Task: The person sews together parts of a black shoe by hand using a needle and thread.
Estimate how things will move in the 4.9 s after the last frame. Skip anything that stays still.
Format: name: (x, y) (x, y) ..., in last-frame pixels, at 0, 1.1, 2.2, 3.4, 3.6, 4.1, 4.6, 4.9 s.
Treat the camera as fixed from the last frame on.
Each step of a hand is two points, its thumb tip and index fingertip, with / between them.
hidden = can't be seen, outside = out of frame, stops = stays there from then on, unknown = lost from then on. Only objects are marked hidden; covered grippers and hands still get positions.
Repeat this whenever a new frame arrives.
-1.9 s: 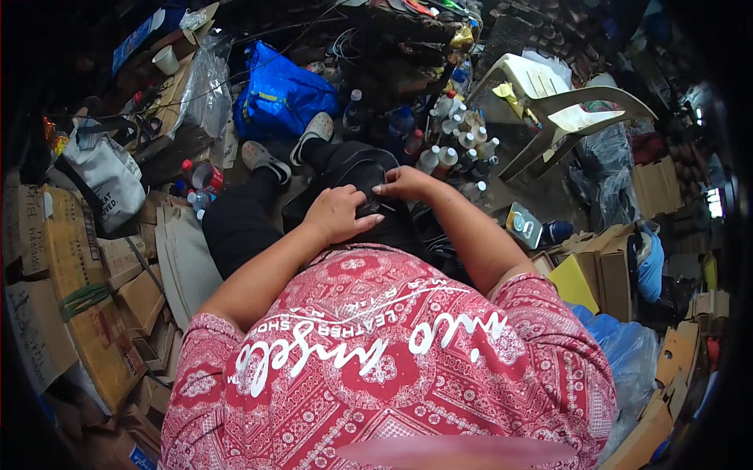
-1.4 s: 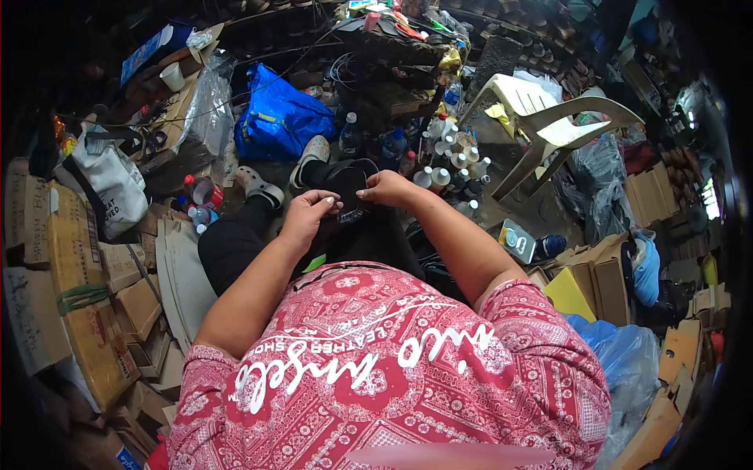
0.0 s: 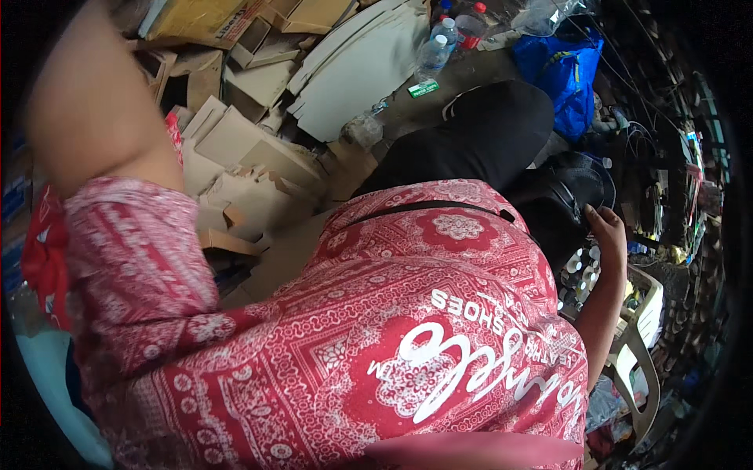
thin sewing thread: (609, 182) hidden (523, 129) hidden hidden hidden hidden hidden
right hand: (586, 204)/(590, 219) (585, 224)/(584, 230) (584, 202)/(585, 204) (586, 224)/(586, 217) (585, 222)/(585, 216) (583, 228)/(585, 218) (582, 221)/(584, 212) (583, 227)/(586, 216)

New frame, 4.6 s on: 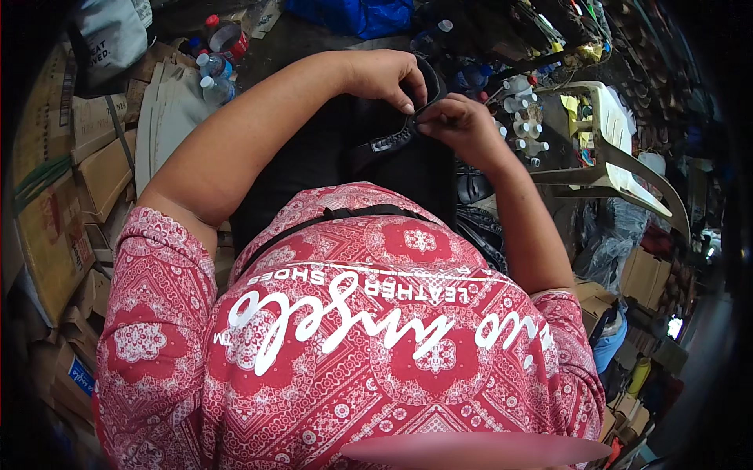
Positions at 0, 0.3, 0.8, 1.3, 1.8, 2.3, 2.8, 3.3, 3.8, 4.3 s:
black leather shoe upper: (400, 112) (395, 101) (394, 97) (397, 96) (400, 98) (400, 99) (396, 96) (402, 92) stops
sewing needle: (413, 117) (407, 121) (403, 118) (403, 115) (407, 117) (408, 118) (403, 114) (400, 116) (397, 119) hidden
sewing needle: hidden hidden hidden (371, 123) (397, 115) (401, 118) (390, 114) (411, 119) (433, 118) hidden
thin sewing thread: hidden hidden (357, 125) (376, 103) (376, 130) (380, 125) (384, 121) (404, 124) (423, 127) (436, 118)
left hand: (404, 114)/(417, 106) (359, 109)/(385, 69) outside (350, 118)/(367, 111) (376, 114)/(391, 113) (385, 116)/(396, 116) (377, 119)/(387, 110) (399, 121)/(397, 115) (389, 120)/(388, 116) (397, 116)/(395, 114)
right hand: (424, 127)/(419, 117) (429, 133)/(422, 120) (432, 136)/(418, 121) (430, 144)/(417, 122) (440, 126)/(422, 118) (437, 129)/(418, 119) (429, 130)/(416, 113) (417, 121)/(416, 117) (438, 134)/(441, 131) (461, 101)/(463, 94)

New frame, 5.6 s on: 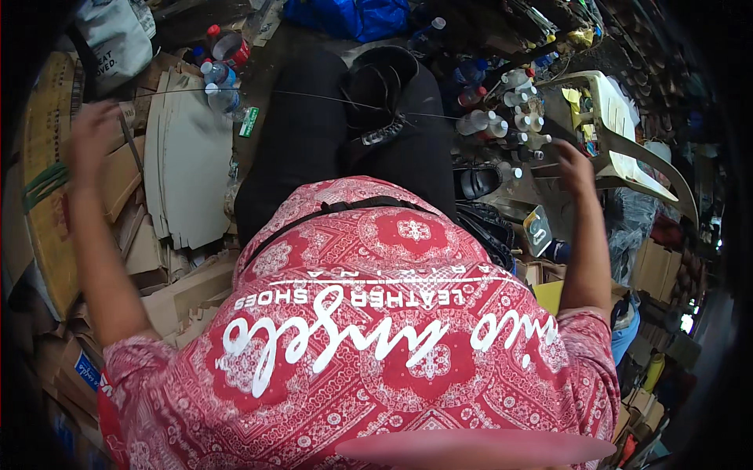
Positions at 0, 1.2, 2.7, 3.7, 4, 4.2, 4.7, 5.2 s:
black leather shoe upper: (380, 94) (399, 98) (397, 103) (382, 94) (380, 95) (376, 94) (379, 91) (388, 94)
thin sewing thread: (382, 109) (418, 105) (402, 115) (393, 113) (391, 111) (417, 120) (302, 85) (302, 85)
left hand: (107, 117)/(111, 105) (395, 107)/(406, 83) (387, 101)/(400, 82) (298, 91)/(300, 80) (263, 33)/(267, 55) (243, 53)/(252, 70) (369, 157)/(366, 128) (393, 86)/(395, 66)
right hand: (555, 154)/(553, 141) (439, 109)/(431, 100) (414, 121)/(410, 116) (480, 82)/(474, 101) (476, 86)/(475, 109) (484, 105)/(479, 124) (410, 108)/(402, 69) (410, 87)/(430, 75)

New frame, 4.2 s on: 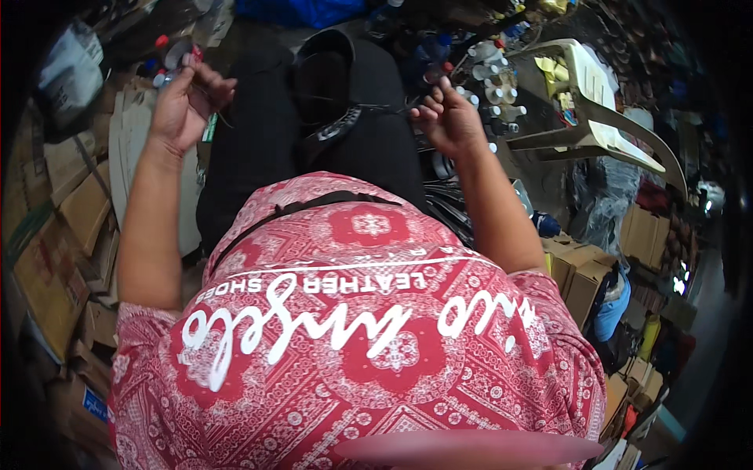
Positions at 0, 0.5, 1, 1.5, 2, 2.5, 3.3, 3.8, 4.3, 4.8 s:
black leather shoe upper: (326, 85) (326, 83) (336, 85) (352, 86) (355, 91) (356, 87) (342, 83) stops
sewing needle: hidden hidden hidden (374, 113) (367, 102) (365, 100) (354, 100) (353, 101) (358, 101) (359, 101)
thin sewing thread: (371, 108) (242, 90) (242, 90) (259, 82) hidden hidden (336, 92) (338, 92) (338, 107) (334, 94)
left hand: (186, 65)/(195, 81) (323, 154)/(317, 123) (339, 76)/(341, 54) (369, 90)/(368, 62) (355, 87)/(363, 69) (353, 90)/(367, 82) (302, 87)/(327, 73) (303, 115)/(313, 106) (321, 110)/(332, 104) (316, 103)/(325, 99)
right hand: (446, 82)/(442, 103) (361, 96)/(348, 56) (358, 74)/(380, 58) (383, 128)/(402, 124) (395, 117)/(381, 102) (397, 111)/(380, 101) (380, 112)/(369, 103) (386, 119)/(366, 101) (392, 117)/(370, 103) (389, 101)/(368, 96)

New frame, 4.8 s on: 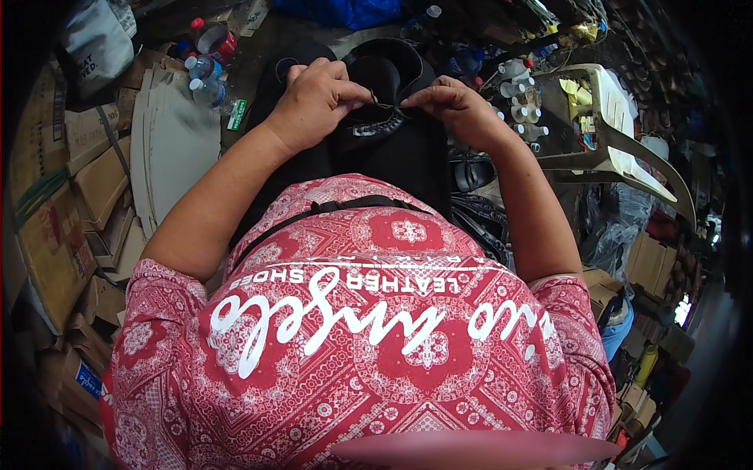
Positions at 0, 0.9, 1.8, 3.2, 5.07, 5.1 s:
sewing needle: (380, 105) (392, 106) (405, 101) hidden hidden hidden
sewing needle: (397, 107) (398, 106) (377, 102) hidden hidden hidden
thin sewing thread: (374, 96) hidden (394, 105) (389, 103) (379, 101) (397, 102)
left hand: (355, 104)/(365, 101) (373, 99)/(384, 96) (362, 106)/(357, 100) (275, 106)/(287, 101) (311, 84)/(317, 51) (339, 93)/(351, 55)
right hand: (426, 110)/(406, 103) (423, 113)/(402, 104) (416, 103)/(419, 101) (472, 114)/(467, 108) (450, 105)/(440, 91) (447, 106)/(438, 92)

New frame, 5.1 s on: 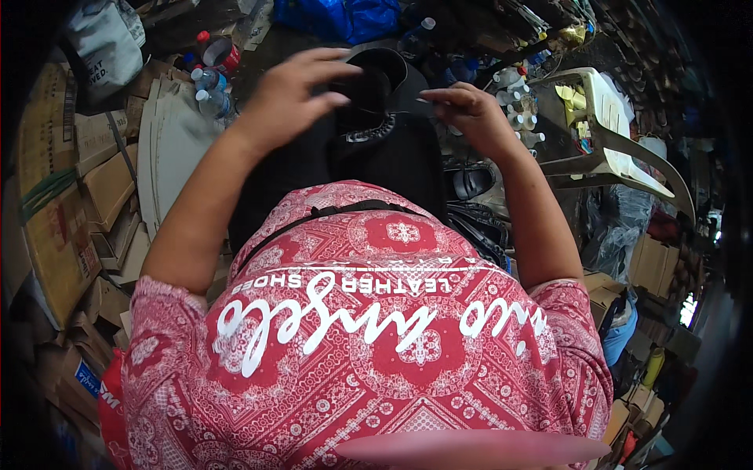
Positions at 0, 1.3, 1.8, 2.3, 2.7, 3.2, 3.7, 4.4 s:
black leather shoe upper: (374, 94) (382, 96) (384, 97) (372, 96) (372, 97) (366, 95) (384, 94) (390, 101)
thin sewing thread: (394, 112) hidden hidden (357, 102) (372, 115) (412, 119) hidden hidden
left hand: (337, 102)/(348, 67) (374, 121)/(391, 111) (379, 89)/(391, 68) (294, 51)/(283, 85) (294, 29)/(275, 66) (232, 45)/(242, 44) (368, 144)/(378, 121) (399, 112)/(402, 90)
right hand: (440, 113)/(431, 100) (413, 123)/(405, 122) (397, 117)/(396, 106) (477, 71)/(452, 76) (473, 85)/(471, 116) (466, 146)/(467, 129) (399, 99)/(417, 83) (412, 141)/(416, 137)

